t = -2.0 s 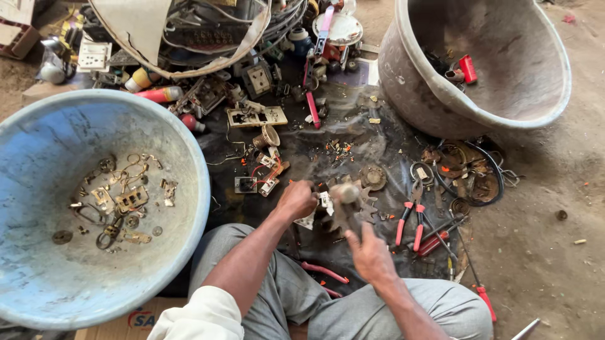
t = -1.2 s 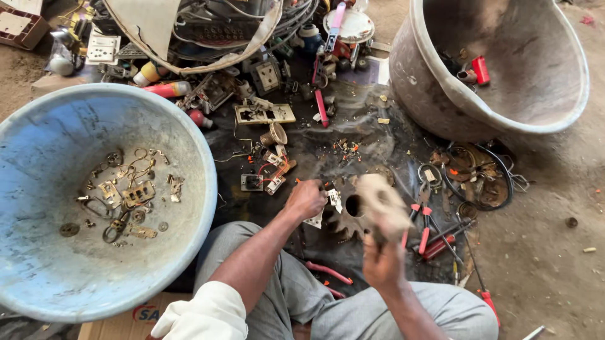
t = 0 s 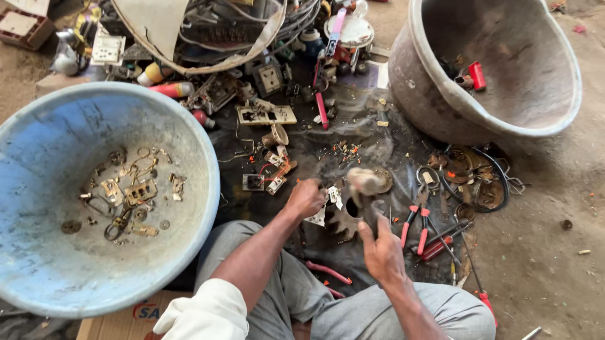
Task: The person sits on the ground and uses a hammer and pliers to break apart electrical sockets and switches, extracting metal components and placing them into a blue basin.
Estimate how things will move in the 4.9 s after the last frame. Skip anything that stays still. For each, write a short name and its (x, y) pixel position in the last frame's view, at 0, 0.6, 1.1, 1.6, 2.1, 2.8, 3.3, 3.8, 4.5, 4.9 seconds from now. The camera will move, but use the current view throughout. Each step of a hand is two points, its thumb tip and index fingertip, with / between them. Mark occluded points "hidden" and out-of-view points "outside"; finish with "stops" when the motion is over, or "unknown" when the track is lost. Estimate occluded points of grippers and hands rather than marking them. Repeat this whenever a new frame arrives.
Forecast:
metal hammer: (369, 201) (379, 199) (367, 202) (364, 211) (354, 211) (400, 239) (370, 252) stops
broken white socket plate: (323, 208) (323, 209) (323, 211) (323, 210) (323, 212) (322, 189) (333, 194) (335, 213) (328, 222) (327, 220)
left hand: (327, 191)/(321, 191) (325, 190)/(320, 190) (326, 194)/(323, 193) (325, 194)/(322, 192) (328, 193)/(324, 193) (320, 168)/(318, 169) (334, 176)/(332, 172) (341, 199)/(340, 192) (345, 203)/(346, 210) (345, 202)/(343, 204)
right hand: (364, 224)/(373, 212) (373, 225)/(377, 218) (365, 224)/(373, 214) (360, 229)/(371, 219) (353, 230)/(363, 227) (387, 236)/(387, 239) (377, 225)/(388, 214) (347, 211)/(353, 202) (361, 226)/(360, 211) (361, 221)/(356, 200)

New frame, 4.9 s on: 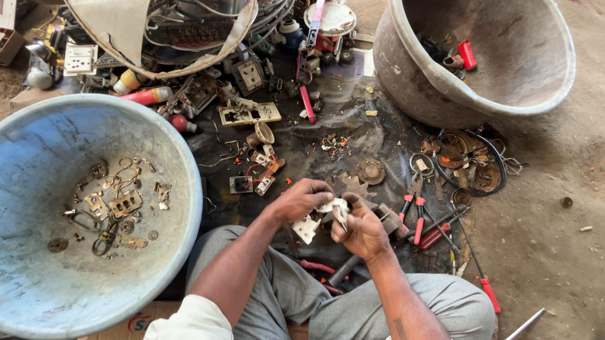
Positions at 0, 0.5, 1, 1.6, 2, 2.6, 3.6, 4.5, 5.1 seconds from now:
metal hammer: (368, 246) (368, 246) (368, 246) (368, 246) (368, 246) (368, 246) (390, 219) (374, 205) (412, 216)
broken white socket plate: (318, 218) (323, 213) (216, 191) hidden hidden hidden hidden hidden hidden
small white socket piece with metal contacts: hidden (357, 200) (347, 195) (339, 197) (337, 195) (327, 200) (330, 191) stops
left hand: (335, 198)/(334, 200) (331, 193)/(329, 192) (200, 171)/(198, 163) (52, 253)/(49, 250) (274, 212)/(267, 197) (322, 202)/(320, 195) (325, 192)/(322, 186) stops
right hand: (351, 217)/(345, 196) (363, 194)/(352, 190) (365, 194)/(348, 186) (348, 198)/(340, 189) (345, 200)/(342, 191) (339, 206)/(338, 203) (373, 236)/(386, 220) (367, 230)/(386, 206) (383, 230)/(393, 217)

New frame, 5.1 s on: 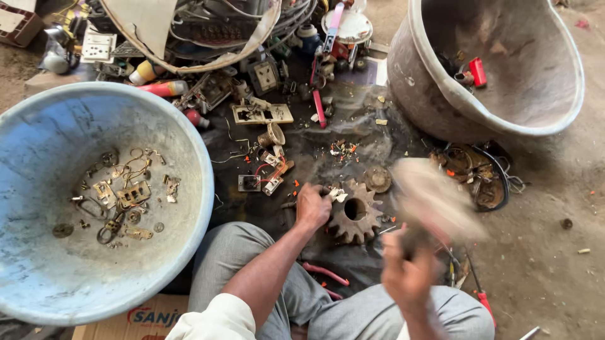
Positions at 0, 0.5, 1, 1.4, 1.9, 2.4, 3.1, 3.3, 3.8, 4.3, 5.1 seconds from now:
metal hammer: (423, 227) (379, 217) (368, 224) (383, 224) (508, 271) (385, 212) (364, 210) (367, 213) (359, 212) (401, 227) (364, 254)
right hand: (392, 238)/(402, 226) (372, 237)/(383, 225) (356, 245)/(368, 231) (357, 233)/(367, 226) (432, 262)/(439, 242) (373, 237)/(385, 220) (356, 230)/(375, 210) (360, 234)/(373, 220) (352, 229)/(365, 213) (383, 241)/(383, 236) (371, 220)/(375, 212)

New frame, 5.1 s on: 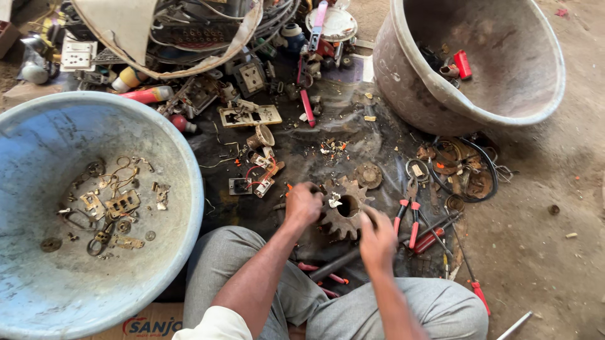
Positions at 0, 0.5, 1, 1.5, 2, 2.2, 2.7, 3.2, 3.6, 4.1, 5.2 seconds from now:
small white socket piece with metal contacts: (335, 200) (335, 200) (335, 200) (335, 200) (335, 200) (335, 200) (335, 200) (344, 198) (348, 201) (339, 206) (331, 193)
small brass contact: hidden hidden (334, 189) (359, 183) (339, 189) (276, 186) hidden hidden hidden hidden hidden
left hand: (320, 195)/(317, 190) (307, 176)/(308, 182) (311, 175)/(311, 183) (312, 176)/(311, 184) (308, 175)/(308, 182) (307, 175)/(312, 178) (321, 185)/(321, 185) (336, 197)/(343, 192) (342, 196)/(345, 194) (338, 197)/(340, 200) (314, 168)/(333, 178)
right hand: (363, 217)/(367, 208) (342, 178)/(344, 178) (330, 190)/(328, 184) (362, 175)/(357, 172) (370, 166)/(334, 165) (324, 164)/(271, 159) (344, 202)/(349, 190) (348, 204)/(352, 200) (349, 211)/(355, 194) (343, 210)/(342, 201) (344, 195)/(343, 186)

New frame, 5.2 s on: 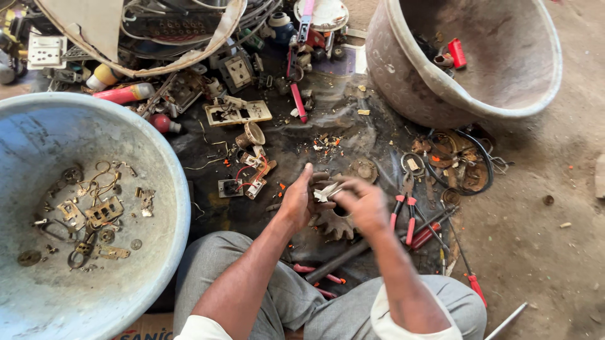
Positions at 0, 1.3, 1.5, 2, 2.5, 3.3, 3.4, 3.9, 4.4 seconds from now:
tiny metal terminal with white plastic: hidden (318, 145) (316, 145) (330, 197) (328, 198) (325, 199) (325, 199) (324, 198) (292, 176)
left hand: (307, 167)/(328, 177) (289, 175)/(285, 171) (294, 174)/(295, 173) (323, 198)/(327, 195) (325, 196)/(327, 202) (322, 200)/(321, 196) (323, 199)/(322, 195) (320, 196)/(322, 204) (291, 177)/(289, 177)
right hand: (339, 195)/(338, 185) (314, 145)/(317, 141) (319, 146)/(318, 141) (336, 202)/(333, 195) (334, 200)/(334, 197) (331, 196)/(326, 196) (329, 197)/(325, 196) (329, 196)/(326, 196) (387, 191)/(394, 188)

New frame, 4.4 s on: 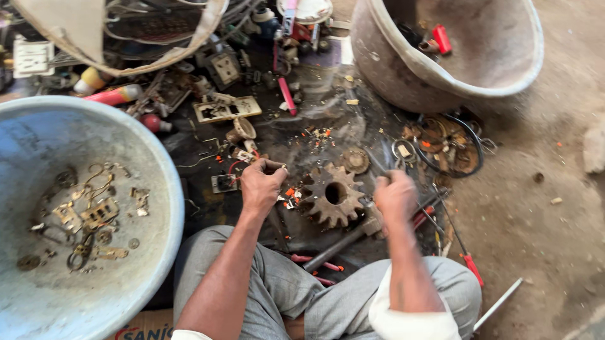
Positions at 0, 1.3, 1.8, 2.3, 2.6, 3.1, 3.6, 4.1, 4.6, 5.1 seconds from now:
red and black handled pliers: (394, 181) (336, 203) (322, 221) (322, 221) (321, 221) (321, 221) (321, 222) (327, 218) (326, 209) (331, 205)
tiny metal terminal with white plastic: (284, 167) (285, 167) (289, 180) (290, 181) (289, 182) (289, 183) (291, 186) (298, 179) (297, 179) hidden
left hand: (283, 168)/(281, 169) (283, 166)/(281, 163) (288, 183)/(287, 181) (289, 184)/(288, 183) (288, 183)/(286, 182) (287, 184)/(285, 183) (289, 185)/(287, 184) (295, 173)/(300, 177) (298, 174)/(292, 181) (295, 166)/(295, 182)
right hand: (379, 177)/(386, 174) (357, 244)/(335, 219) (350, 254)/(330, 242) (350, 252)/(332, 243) (348, 254)/(328, 244) (353, 255)/(327, 238) (351, 253)/(329, 242) (351, 252)/(334, 244) (343, 232)/(341, 224) (345, 228)/(345, 218)

